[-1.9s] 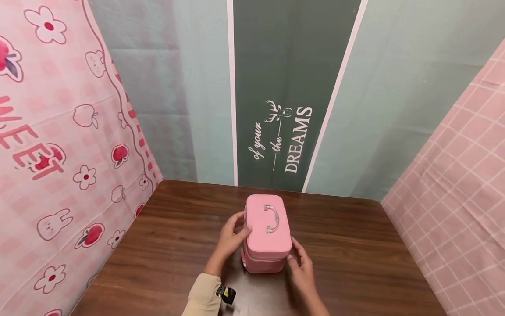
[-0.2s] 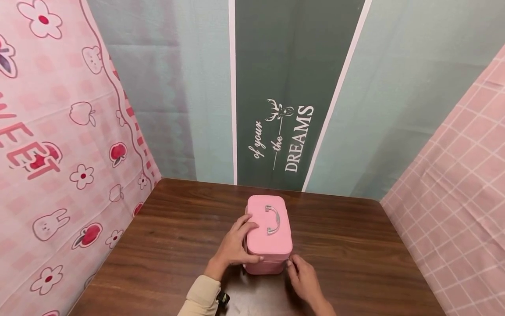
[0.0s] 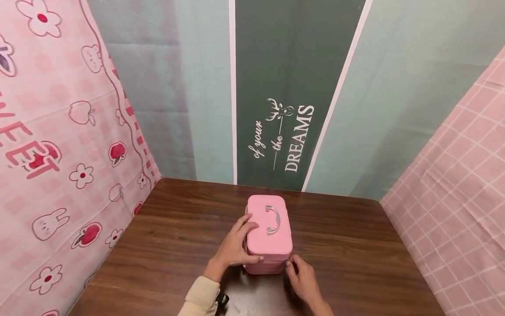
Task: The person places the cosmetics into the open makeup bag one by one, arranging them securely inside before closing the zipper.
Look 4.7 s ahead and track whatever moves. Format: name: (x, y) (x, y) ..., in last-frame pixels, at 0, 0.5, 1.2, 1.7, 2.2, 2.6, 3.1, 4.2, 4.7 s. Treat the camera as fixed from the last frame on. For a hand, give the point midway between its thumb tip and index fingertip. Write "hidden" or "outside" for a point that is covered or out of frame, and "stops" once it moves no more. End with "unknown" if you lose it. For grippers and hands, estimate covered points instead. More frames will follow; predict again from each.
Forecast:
left hand: (265, 246) (283, 245) (287, 247) (286, 246) (281, 248) (282, 248) stops

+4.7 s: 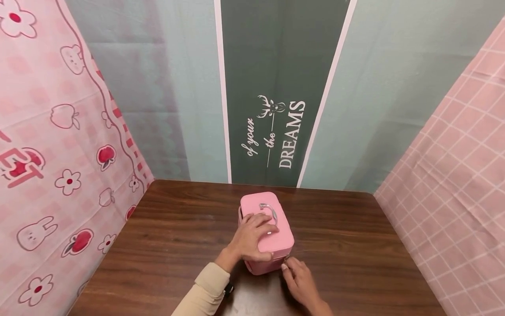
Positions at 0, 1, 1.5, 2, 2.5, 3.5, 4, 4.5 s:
left hand: (281, 244) (281, 223) (279, 220) (276, 219) (265, 211) (267, 206) (264, 207) (263, 208)

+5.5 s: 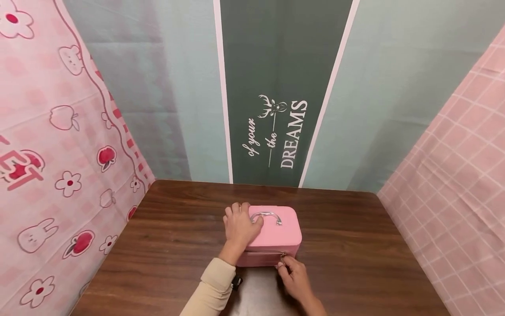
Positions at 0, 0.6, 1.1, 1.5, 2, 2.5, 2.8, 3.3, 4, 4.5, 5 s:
left hand: (259, 213) (265, 212) (264, 212) (263, 214) (261, 220) (270, 217) (268, 216) (263, 212) (258, 212) (274, 208) (267, 204)
right hand: (286, 272) (289, 267) (289, 269) (292, 268) (284, 276) (288, 275) (287, 275) (290, 274) (298, 276) (300, 271) (303, 268)

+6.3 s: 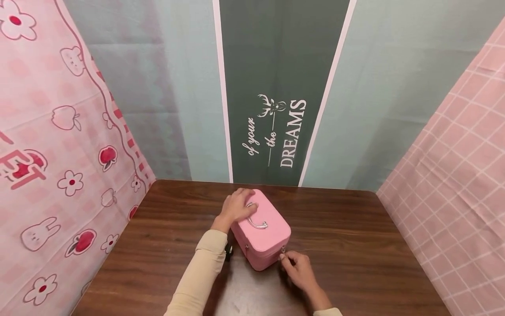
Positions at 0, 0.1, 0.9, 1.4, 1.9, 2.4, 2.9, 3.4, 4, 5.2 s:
left hand: (260, 200) (260, 200) (254, 204) (256, 204) (259, 203) (252, 205) (249, 208) (235, 209) (234, 212) (237, 230)
right hand: (287, 264) (289, 262) (287, 269) (290, 269) (289, 269) (286, 261) (282, 260) (300, 241) (297, 228) (295, 214)

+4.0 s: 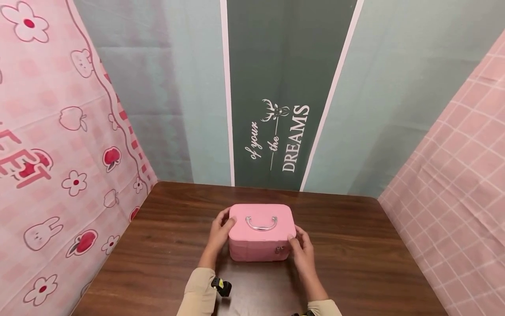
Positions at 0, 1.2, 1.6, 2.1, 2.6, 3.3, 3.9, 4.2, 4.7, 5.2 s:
left hand: (237, 215) (239, 233) (241, 226) (242, 229) (248, 238) (247, 225) (248, 227) (250, 233) (256, 238) (245, 221)
right hand: (299, 232) (298, 218) (290, 234) (289, 229) (289, 220) (289, 235) (288, 236) (292, 232) (296, 225) (303, 236)

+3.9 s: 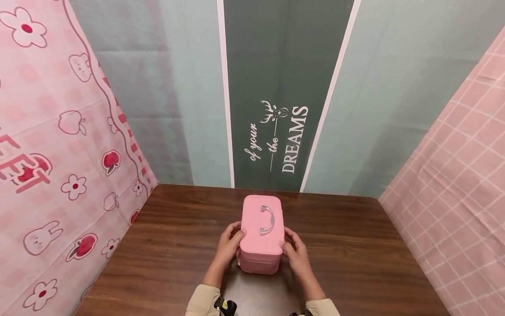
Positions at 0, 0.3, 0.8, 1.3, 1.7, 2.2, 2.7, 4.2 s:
left hand: (248, 229) (250, 234) (256, 239) (245, 223) (243, 212) (239, 218) (240, 226) (244, 226)
right hand: (288, 237) (292, 233) (296, 226) (303, 237) (298, 239) (299, 232) (299, 223) (303, 220)

